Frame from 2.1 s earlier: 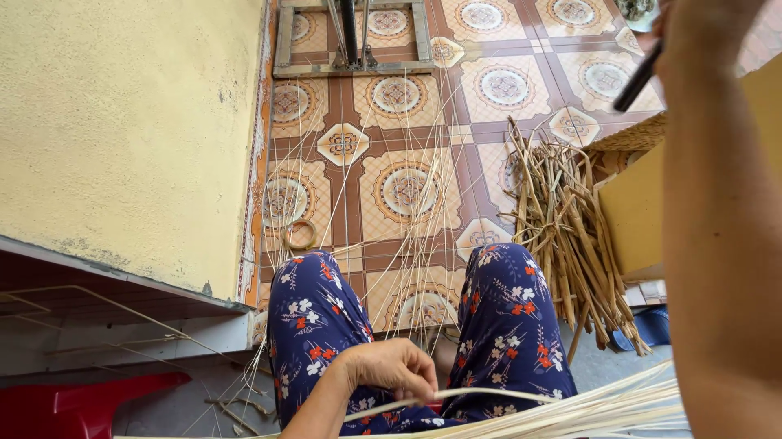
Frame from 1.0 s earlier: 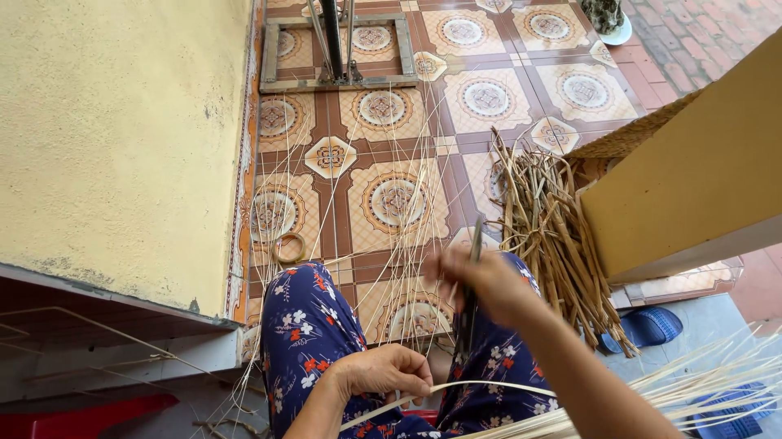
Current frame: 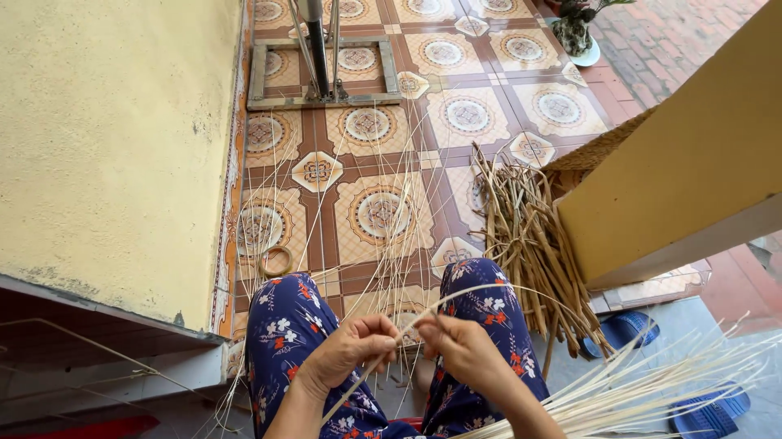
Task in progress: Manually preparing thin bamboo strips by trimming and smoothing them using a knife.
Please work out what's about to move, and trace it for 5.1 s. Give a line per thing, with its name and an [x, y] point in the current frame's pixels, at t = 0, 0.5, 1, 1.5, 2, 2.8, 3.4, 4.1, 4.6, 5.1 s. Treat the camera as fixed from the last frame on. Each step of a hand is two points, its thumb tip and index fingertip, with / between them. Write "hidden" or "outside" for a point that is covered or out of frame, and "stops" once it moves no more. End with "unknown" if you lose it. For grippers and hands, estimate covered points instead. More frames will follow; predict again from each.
black-handled knife: [466, 236] [523, 133] [555, 71] [410, 328] [429, 315] [474, 318] [447, 309] [402, 355] [431, 359] [441, 363]
thin pale bamboo strip: [424, 313] [414, 250] [394, 200] [392, 246] [401, 223] hidden hidden hidden hidden hidden
thin pale bamboo strip: hidden hidden hidden hidden [452, 414] [408, 267] [450, 259] [370, 225] [390, 289] [396, 295]
left hand: [392, 341]/[395, 341] [374, 329]/[386, 334] [361, 315]/[371, 321] [381, 321]/[386, 327] [407, 433]/[415, 426] [358, 307]/[366, 310] [401, 313]/[407, 316] [369, 269]/[380, 265] [396, 322]/[408, 306] [398, 311]/[395, 293]
right hand: [430, 325]/[419, 324] [507, 83]/[484, 99] [474, 115]/[454, 113] [381, 297]/[383, 307] [403, 266]/[401, 274] [458, 287]/[443, 279] [433, 273]/[424, 278] [370, 326]/[365, 336] [404, 316]/[403, 341] [434, 307]/[413, 292]

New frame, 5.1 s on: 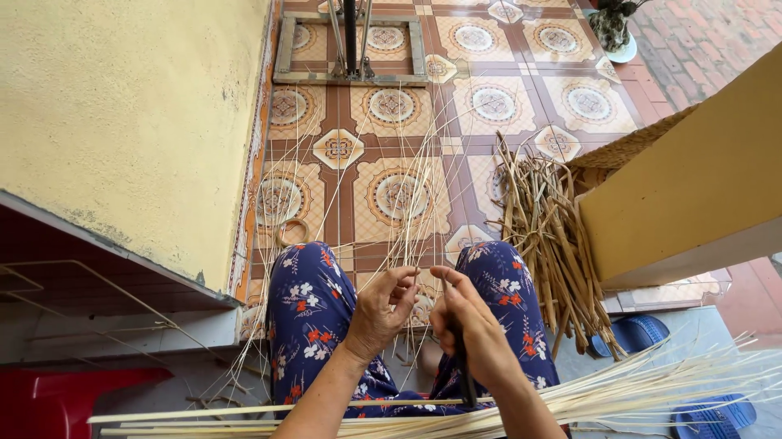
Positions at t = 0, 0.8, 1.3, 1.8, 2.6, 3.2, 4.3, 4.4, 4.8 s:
black-handled knife: [457, 340] [441, 339] [441, 340] [441, 340] [445, 339] [439, 343] [444, 334] [449, 327] [443, 331]
thin pale bamboo strip: [417, 271] [419, 282] [417, 283] [418, 284] [421, 285] [412, 285] [418, 282] [429, 257] [435, 240]
left hand: [417, 288]/[415, 269] [418, 291]/[417, 269] [418, 291]/[417, 270] [417, 292]/[416, 273] [419, 295]/[418, 277] [415, 290]/[418, 284] stops
right hand: [456, 285]/[434, 270] [433, 291]/[423, 271] [432, 291]/[422, 272] [432, 291]/[423, 274] [435, 287]/[425, 272] [427, 290]/[416, 278] [428, 283]/[420, 277] [432, 277]/[424, 271] [426, 281]/[418, 274]

